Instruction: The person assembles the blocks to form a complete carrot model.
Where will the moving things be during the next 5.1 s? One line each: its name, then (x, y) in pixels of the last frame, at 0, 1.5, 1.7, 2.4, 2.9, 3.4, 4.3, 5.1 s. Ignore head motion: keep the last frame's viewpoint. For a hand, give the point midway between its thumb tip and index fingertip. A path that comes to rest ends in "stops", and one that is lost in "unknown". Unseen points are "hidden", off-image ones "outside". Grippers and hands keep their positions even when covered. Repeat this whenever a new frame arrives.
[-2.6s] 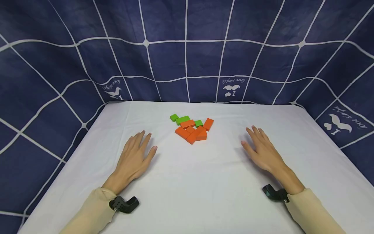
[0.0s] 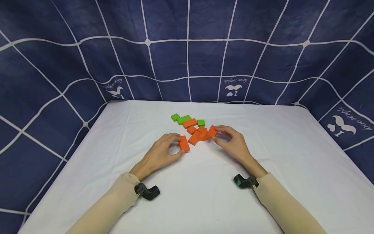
orange rectangular block: (212, 132) (191, 152) stops
orange triangular block: (205, 136) (205, 136) (205, 136) (205, 136) (205, 136) (205, 136) (210, 129) (214, 126)
left hand: (180, 147) (178, 155) (178, 155) (179, 153) stops
right hand: (213, 134) (192, 157) (193, 156) (193, 154) (193, 152) (192, 151) (198, 143) (200, 139)

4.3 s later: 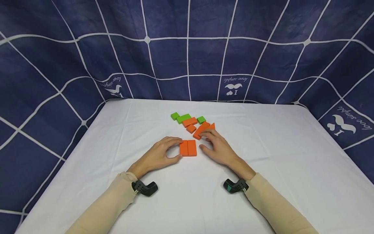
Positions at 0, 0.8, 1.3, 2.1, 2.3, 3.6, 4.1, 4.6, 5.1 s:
orange rectangular block: (199, 133) (202, 134) (203, 135) (201, 146) (201, 148) (200, 145) stops
right hand: (198, 142) (200, 138) (201, 138) (199, 148) (198, 149) (198, 148) (197, 139) (192, 131) (196, 132)

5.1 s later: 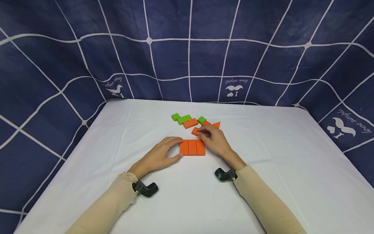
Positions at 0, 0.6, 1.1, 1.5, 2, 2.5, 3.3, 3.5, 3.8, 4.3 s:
small orange square block: (196, 131) (197, 131) (196, 132) (194, 135) (192, 139) (190, 149) (189, 158) stops
right hand: (197, 133) (198, 133) (197, 133) (195, 136) (193, 141) (192, 151) (189, 162) (190, 162) (190, 162) (190, 157)

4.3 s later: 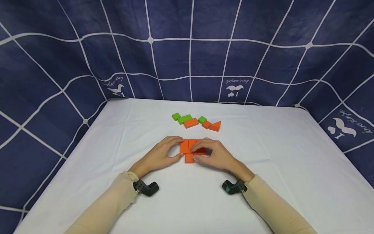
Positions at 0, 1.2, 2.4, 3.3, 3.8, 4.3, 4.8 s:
small orange square block: (206, 125) (206, 124) (207, 127) (206, 133) (201, 142) (199, 151) (199, 158)
right hand: (191, 156) (208, 130) (208, 129) (207, 136) (204, 145) (201, 154) (198, 160)

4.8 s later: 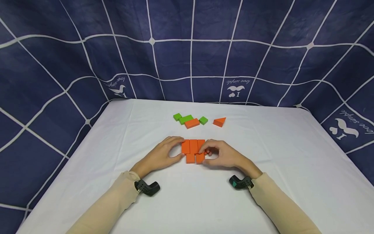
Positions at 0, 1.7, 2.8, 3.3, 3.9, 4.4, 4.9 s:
right hand: (199, 160) (199, 158) (199, 135) (196, 124) (195, 122) (195, 127) (198, 129)

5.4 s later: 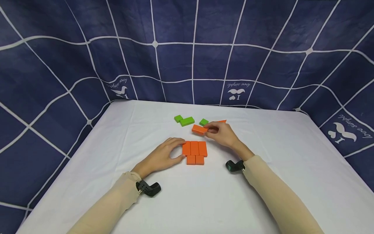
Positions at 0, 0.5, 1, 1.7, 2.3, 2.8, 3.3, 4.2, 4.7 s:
orange rectangular block: (200, 130) (202, 134) (202, 141) (199, 152) (197, 166) stops
right hand: (203, 131) (205, 136) (206, 143) (204, 154) (200, 168) (200, 173) (199, 173) (199, 172) (198, 169)

